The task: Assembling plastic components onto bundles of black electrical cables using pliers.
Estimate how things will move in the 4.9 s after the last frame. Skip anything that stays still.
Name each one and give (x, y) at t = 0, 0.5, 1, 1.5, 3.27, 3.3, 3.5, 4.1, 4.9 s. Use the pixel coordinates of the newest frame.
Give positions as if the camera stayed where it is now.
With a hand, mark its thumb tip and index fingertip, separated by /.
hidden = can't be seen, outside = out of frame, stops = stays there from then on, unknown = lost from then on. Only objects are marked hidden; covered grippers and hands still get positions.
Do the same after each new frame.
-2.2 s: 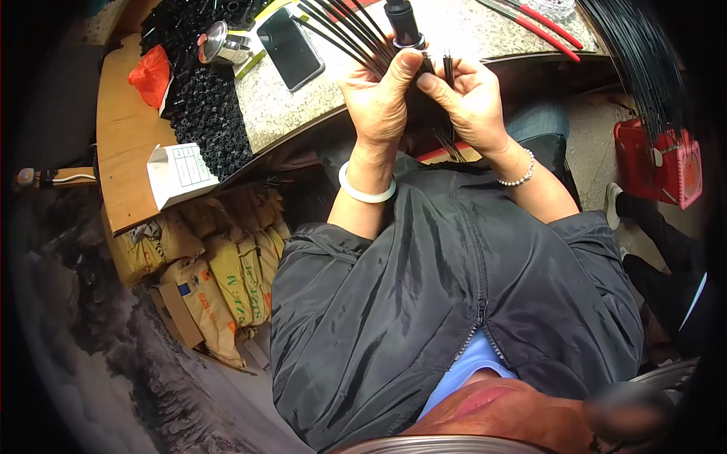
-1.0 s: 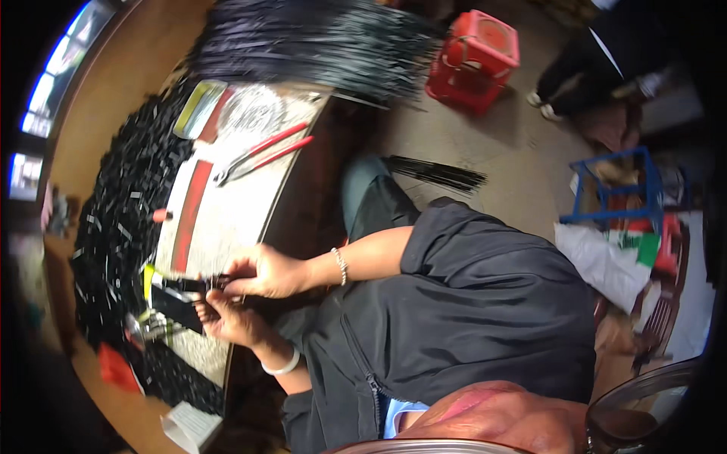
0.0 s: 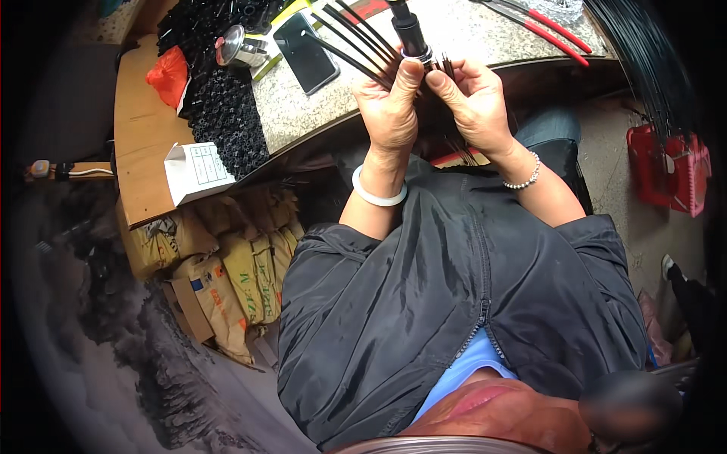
bundle of black ribs with plastic sleeve: (423, 79) (429, 79) (425, 78) (425, 76) (391, 72) (393, 71) (403, 77) (405, 69) (380, 67)
red-handled pliers: (536, 23) (536, 23) (536, 23) (536, 23) (536, 23) (536, 23) (536, 23) (536, 23) (523, 15)
left hand: (409, 62)/(410, 43) (420, 57)/(423, 40) (416, 60)/(406, 41) (419, 66)/(408, 41) (436, 49)/(442, 39) (436, 47)/(442, 37) (434, 52)/(436, 30) (432, 57)/(436, 33) (414, 43)/(419, 29)

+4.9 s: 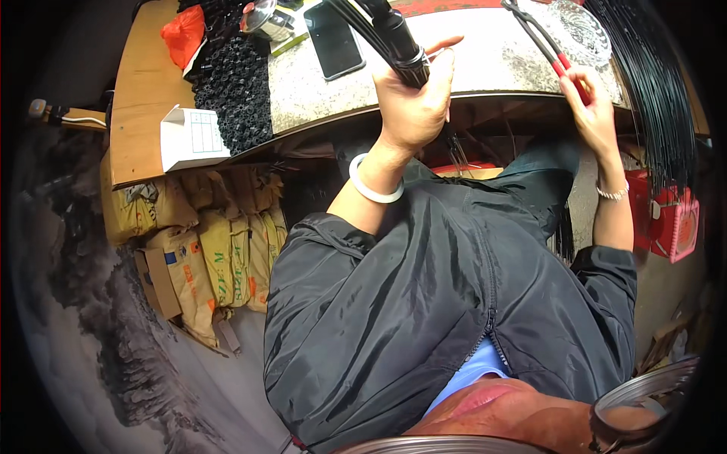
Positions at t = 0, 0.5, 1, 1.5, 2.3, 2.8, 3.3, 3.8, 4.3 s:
bundle of black ribs with plastic sleeve: (413, 70) (442, 77) (432, 79) (438, 74) (417, 85) (422, 95) (419, 78) (435, 78) (423, 78)
red-handled pliers: (550, 50) (533, 58) (516, 65) (531, 57) (523, 137) (517, 170) (515, 148) (527, 138) (555, 99)
left hand: (453, 55)/(458, 43) (469, 65)/(481, 64) (465, 69)/(473, 57) (470, 69)/(476, 55) (455, 71)/(463, 51) (460, 88)/(471, 63) (461, 83)/(474, 60) (465, 94)/(482, 68) (462, 81)/(466, 75)
right hand: (562, 83)/(564, 77) (507, 99)/(501, 74) (475, 96)/(469, 88) (488, 89)/(483, 89) (556, 183)/(567, 173) (544, 235)/(522, 201) (525, 201)/(512, 141) (544, 167)/(526, 153) (555, 145)/(550, 129)

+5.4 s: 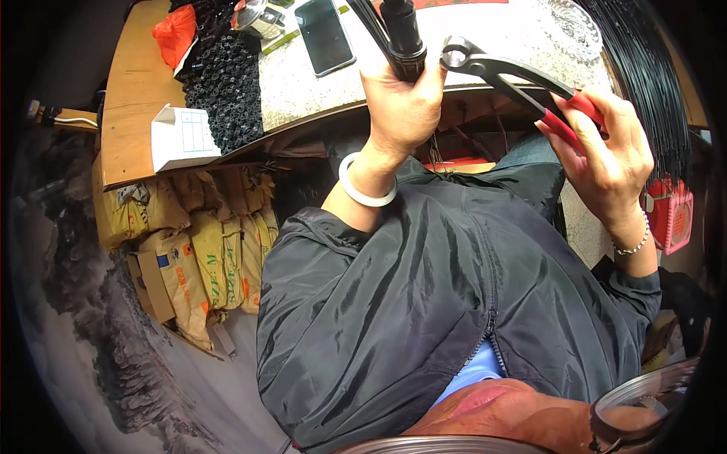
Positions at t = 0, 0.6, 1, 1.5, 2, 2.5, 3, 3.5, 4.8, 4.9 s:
bundle of black ribs with plastic sleeve: (407, 64) (412, 62) (416, 67) (420, 64) (402, 75) (395, 113) (446, 86) (457, 98) (447, 82) (435, 72)
red-handled pliers: (525, 89) (519, 114) (511, 134) (506, 118) (533, 64) (549, 18) (575, 46) (533, 143) (550, 41) (515, 31)
left hand: (439, 44)/(446, 65) (459, 58)/(462, 37) (465, 70)/(473, 48) (464, 61)/(473, 47) (448, 62)/(449, 39) (454, 91)/(465, 69) (491, 80)/(498, 66) (497, 86)/(500, 71) (493, 77)/(490, 70) (477, 61)/(480, 42)
right hand: (561, 121)/(569, 101) (540, 163)/(538, 118) (538, 194)/(520, 160) (525, 155)/(506, 105) (535, 84)/(538, 82) (567, 34)/(574, 29) (565, 33)/(564, 25) (510, 78)/(520, 62) (481, 76)/(490, 31) (500, 60)/(493, 17)

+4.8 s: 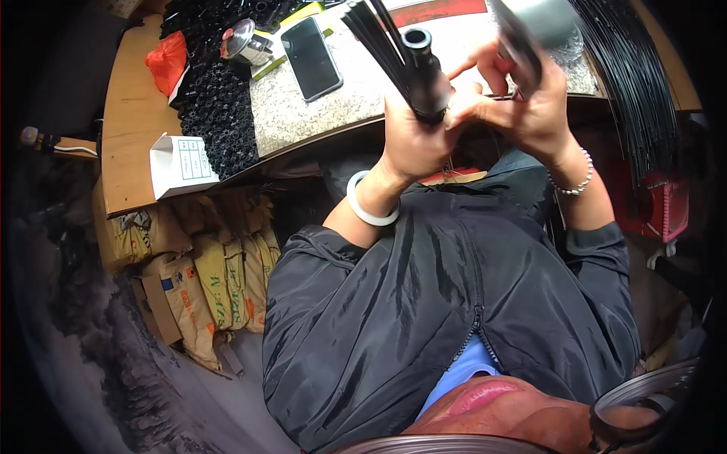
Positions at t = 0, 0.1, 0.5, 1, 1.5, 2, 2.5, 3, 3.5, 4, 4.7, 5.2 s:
bundle of black ribs with plastic sleeve: (427, 104) (415, 96) (387, 78) (394, 70) (389, 82) (293, 103) (494, 170) (523, 154) (507, 147) (496, 137) (546, 115) (547, 127)
red-handled pliers: (523, 54) (489, 48) (493, 115) (499, 123) (499, 107) (487, 59) stops
left hand: (471, 96)/(468, 88) (454, 82)/(456, 62) (432, 70)/(441, 52) (442, 69)/(448, 55) (428, 66)/(432, 48) (321, 60)/(320, 32) (381, 104)/(432, 97) outside/(552, 445) outside (508, 107)/(515, 80) (480, 118)/(489, 97) (466, 105)/(481, 82)
right hand: (457, 98)/(463, 52) (474, 80)/(465, 38) (515, 155)/(502, 143) (516, 157)/(507, 167) (517, 139)/(524, 130) (506, 78)/(507, 54) (596, 215)/(557, 151) (480, 145)/(485, 163) (470, 141)/(480, 153) (447, 159)/(467, 131) (614, 88)/(572, 93) (623, 132)/(555, 78)

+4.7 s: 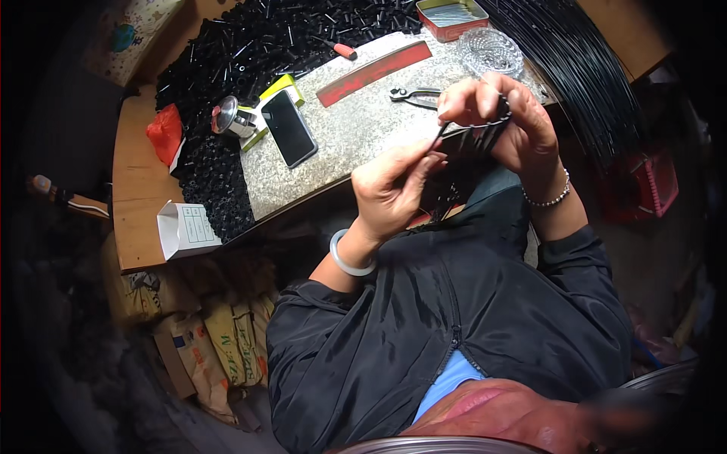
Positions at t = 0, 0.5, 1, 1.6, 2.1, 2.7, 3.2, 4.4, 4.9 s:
bundle of black ribs with plastic sleeve: (475, 142) (470, 153) (459, 163) (441, 149) (442, 157) (429, 135) (418, 147) (426, 155) (424, 156)
round black plastic cap: hidden hidden hidden hidden hidden hidden (376, 47) (415, 77) (417, 76)
left hand: (426, 159)/(430, 139) (408, 152)/(415, 130) (421, 160)/(419, 138) (423, 159)/(423, 134) (241, 165)/(231, 163) (228, 155)/(224, 160) (356, 55)/(369, 26) (413, 104)/(413, 59) (416, 102)/(416, 58)
right hand: (520, 95)/(489, 115) (530, 132)/(461, 110) (473, 171)/(432, 126) (452, 143)/(430, 111) (508, 113)/(464, 90) (430, 122)/(427, 108) (424, 130)/(418, 124) (422, 127)/(413, 110) (421, 125)/(412, 110)

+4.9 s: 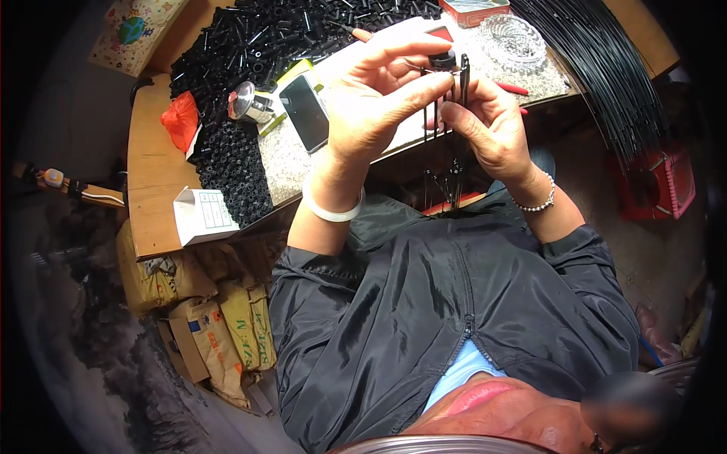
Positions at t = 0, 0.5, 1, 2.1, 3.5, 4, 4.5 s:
bundle of black ribs with plastic sleeve: (449, 142) (450, 142) (454, 142) (453, 146) (454, 153) (426, 112) (387, 148)
round black plastic cap: (442, 60) (449, 65) (452, 74) (448, 79) (430, 85) (398, 77) (357, 125)
left hand: (441, 86)/(440, 42) (444, 93)/(445, 47) (445, 98)/(448, 53) (437, 90)/(432, 59) (445, 104)/(447, 61) (427, 110)/(418, 67) (409, 105)/(427, 100)
right hand: (446, 110)/(437, 95) (450, 112)/(439, 100) (461, 111)/(441, 97) (466, 109)/(426, 100) (460, 113)/(448, 106) (416, 123)/(411, 107) (414, 154)/(397, 112)

